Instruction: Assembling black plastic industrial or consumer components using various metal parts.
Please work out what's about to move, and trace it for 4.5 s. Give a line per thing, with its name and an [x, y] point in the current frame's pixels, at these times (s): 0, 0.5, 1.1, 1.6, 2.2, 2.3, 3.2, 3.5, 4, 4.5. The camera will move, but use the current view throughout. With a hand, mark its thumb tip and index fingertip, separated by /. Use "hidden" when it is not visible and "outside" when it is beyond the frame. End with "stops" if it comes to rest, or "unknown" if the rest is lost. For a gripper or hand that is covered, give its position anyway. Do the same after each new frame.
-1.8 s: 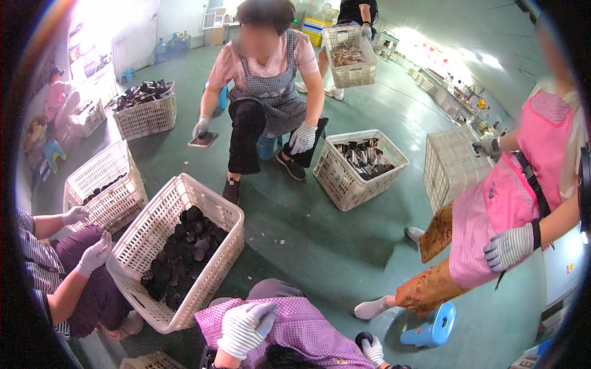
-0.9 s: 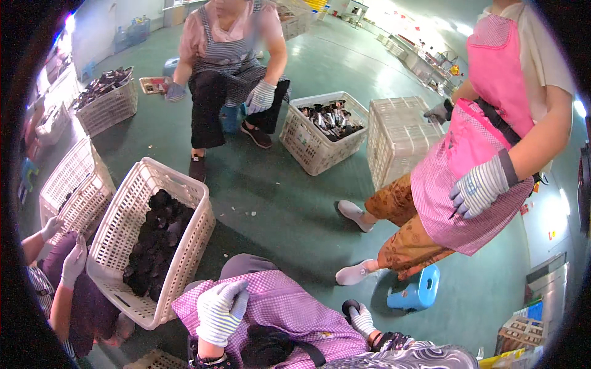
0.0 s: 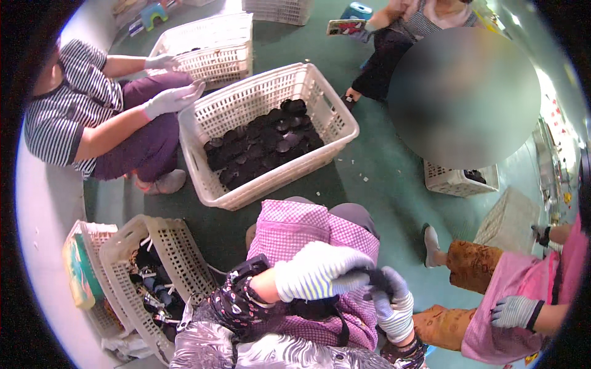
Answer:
white perforated crate of black discs: [266, 137] [266, 137] [268, 129] [265, 128] [265, 129] [264, 129] [264, 127] [271, 126] [268, 120] [269, 120]
left hand: [362, 283]/[370, 265] [226, 147]/[223, 143] [244, 175]/[241, 173] [230, 167]/[228, 165] [231, 168]/[229, 167] [229, 168]/[229, 167] [227, 167]/[226, 165] [231, 162]/[228, 160] [239, 161]/[234, 154] [235, 159]/[232, 153]
right hand: [371, 295]/[377, 275] [379, 283]/[380, 269] [357, 286]/[357, 284] [350, 280]/[350, 281] [352, 280]/[353, 285] unknown

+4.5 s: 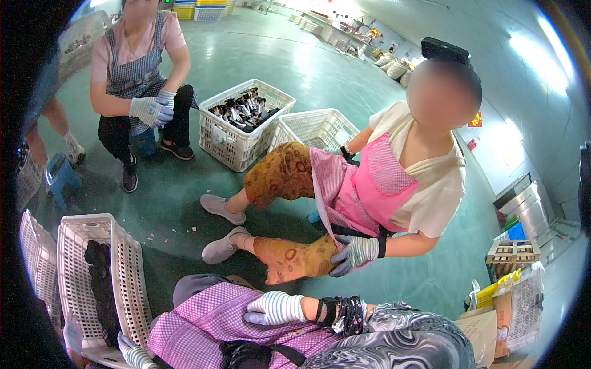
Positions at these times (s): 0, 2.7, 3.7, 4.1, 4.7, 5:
white perforated crate of black discs: [103, 286] [109, 280] [92, 300] [89, 301] [97, 303] [98, 297]
left hand: [125, 337]/[120, 334] [144, 354]/[136, 357] [142, 357]/[114, 352] [140, 358]/[113, 353] [137, 364]/[110, 355] [138, 364]/[110, 353]
right hand: [251, 319]/[261, 316] [255, 320]/[263, 315] [260, 321]/[269, 317] [260, 323]/[267, 318] [245, 270]/[245, 264] [245, 273]/[243, 266]

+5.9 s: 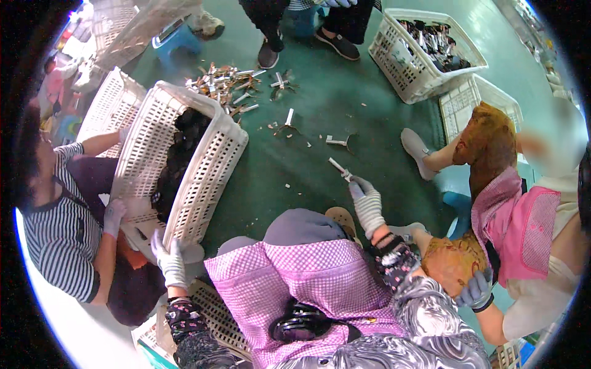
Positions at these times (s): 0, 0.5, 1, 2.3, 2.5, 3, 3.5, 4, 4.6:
forked metal clip: [343, 171] [289, 280] [329, 311] [344, 317] [315, 341] [298, 344] [292, 333] stops
black plastic discs: hidden hidden hidden [290, 326] [260, 309] [269, 317] [275, 322] [288, 328] [288, 325]
left hand: [176, 240]/[157, 228] [281, 289]/[269, 277] [322, 339]/[316, 321] [276, 337]/[296, 289] [220, 303]/[270, 273] [230, 312]/[283, 283] [239, 322]/[288, 292] [270, 342]/[303, 308] [272, 339]/[301, 306]
right hand: [354, 185]/[354, 180] [327, 306]/[309, 300] [344, 346]/[322, 314] [325, 368]/[314, 331] outside/[319, 351] [332, 365]/[308, 358] [312, 344]/[311, 351] [301, 335]/[311, 351] [302, 336]/[304, 346]

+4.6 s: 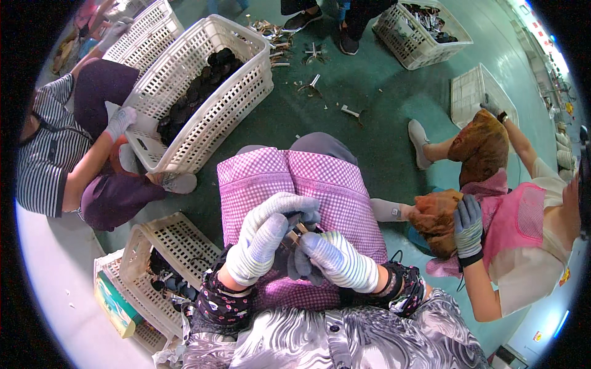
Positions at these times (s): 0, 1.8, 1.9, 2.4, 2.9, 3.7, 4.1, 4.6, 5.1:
forked metal clip: [295, 235] [190, 313] [200, 289] hidden hidden hidden hidden hidden hidden
black plastic discs: [295, 222] [181, 295] [195, 271] hidden hidden hidden hidden hidden hidden
black plastic discs: hidden hidden hidden hidden hidden [271, 206] [287, 205] [257, 172] [247, 178]
left hand: [282, 222]/[312, 205] [202, 295]/[200, 296] [208, 284]/[205, 285] [140, 257]/[130, 260] [295, 252]/[297, 238] [273, 203]/[266, 183] [276, 190]/[292, 172] [232, 159]/[278, 150] [221, 164]/[268, 157]
right hand: [309, 237]/[299, 267] [339, 211]/[313, 186] [342, 211]/[320, 186] [351, 185]/[330, 162] [368, 175]/[353, 156] [297, 207]/[293, 194] [299, 202]/[295, 189] [329, 135]/[327, 112] [323, 132]/[320, 110]

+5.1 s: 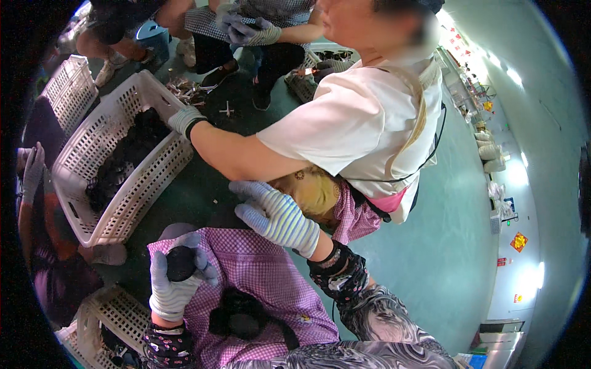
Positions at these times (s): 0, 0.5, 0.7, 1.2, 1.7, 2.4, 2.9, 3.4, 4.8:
black plastic discs: [181, 263] [185, 271] [193, 271] [198, 273] [197, 272] [194, 272] stops
left hand: [155, 252]/[196, 238] [166, 265]/[205, 241] [170, 263]/[215, 241] [175, 268]/[220, 244] [175, 264]/[218, 243] [173, 264]/[215, 245] [169, 268]/[212, 248] stops
right hand: [245, 209]/[240, 185] [247, 236]/[231, 225] [255, 236]/[240, 226] [257, 236]/[241, 225] [260, 233]/[246, 225] [252, 227]/[239, 188] [257, 218]/[246, 187] [245, 205]/[247, 179] [244, 168]/[244, 145]

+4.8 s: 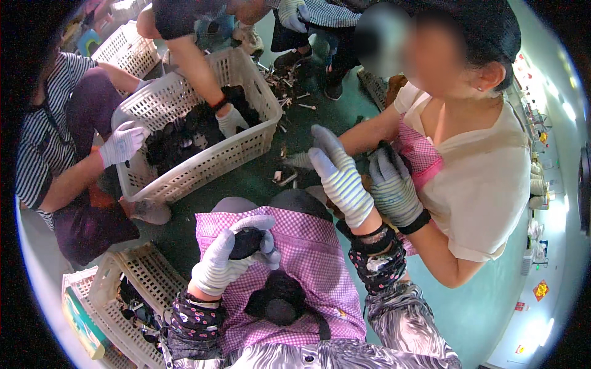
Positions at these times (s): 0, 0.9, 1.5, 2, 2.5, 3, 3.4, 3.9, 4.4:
black plastic discs: [246, 243] [216, 247] [216, 244] [221, 241] [227, 238] [226, 240] [213, 241] [207, 263] [229, 278]
bunch of metal clips: hidden [263, 167] [254, 182] stops
forked metal clip: hidden hidden hidden [280, 187] [283, 171] [308, 205] [268, 269] [241, 291] [241, 287]
left hand: [223, 233]/[271, 223] [187, 239]/[244, 237] [183, 239]/[244, 243] [189, 232]/[252, 242] [197, 227]/[255, 234] [194, 223]/[252, 220] [177, 226]/[225, 204] [165, 255]/[217, 220] [189, 271]/[245, 246]
right hand: [315, 152]/[316, 130] [272, 176]/[276, 174] [297, 186]/[297, 186] [293, 192]/[292, 191] [294, 185]/[289, 175] [325, 226]/[314, 186] [291, 302]/[285, 293] [276, 309]/[260, 310] [249, 289]/[254, 311]

